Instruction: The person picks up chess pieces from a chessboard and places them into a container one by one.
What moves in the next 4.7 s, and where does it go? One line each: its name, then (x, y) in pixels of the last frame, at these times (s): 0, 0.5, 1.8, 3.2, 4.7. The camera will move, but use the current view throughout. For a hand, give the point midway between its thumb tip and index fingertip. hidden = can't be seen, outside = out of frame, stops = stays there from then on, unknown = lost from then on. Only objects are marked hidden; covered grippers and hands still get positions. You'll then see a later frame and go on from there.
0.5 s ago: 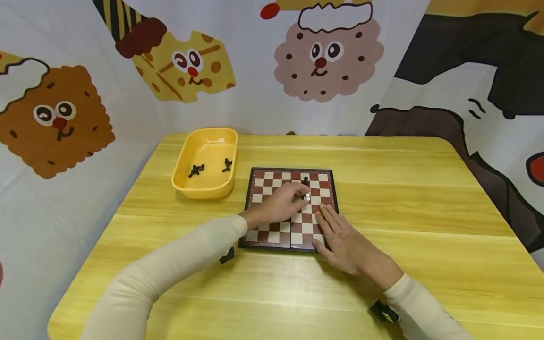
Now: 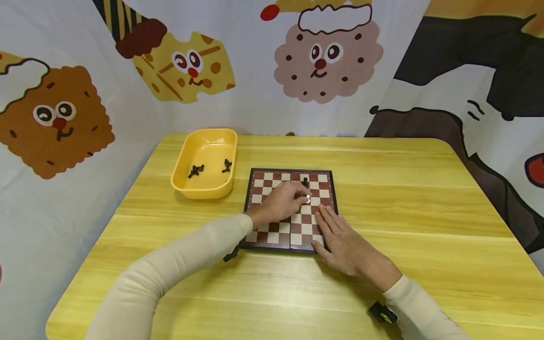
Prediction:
white chess piece: (308, 198) (296, 186) hidden hidden hidden
black chess piece: (305, 181) (305, 181) (305, 181) (306, 183) (277, 164)
left hand: (311, 197) (300, 185) (222, 158) (310, 181) (283, 159)

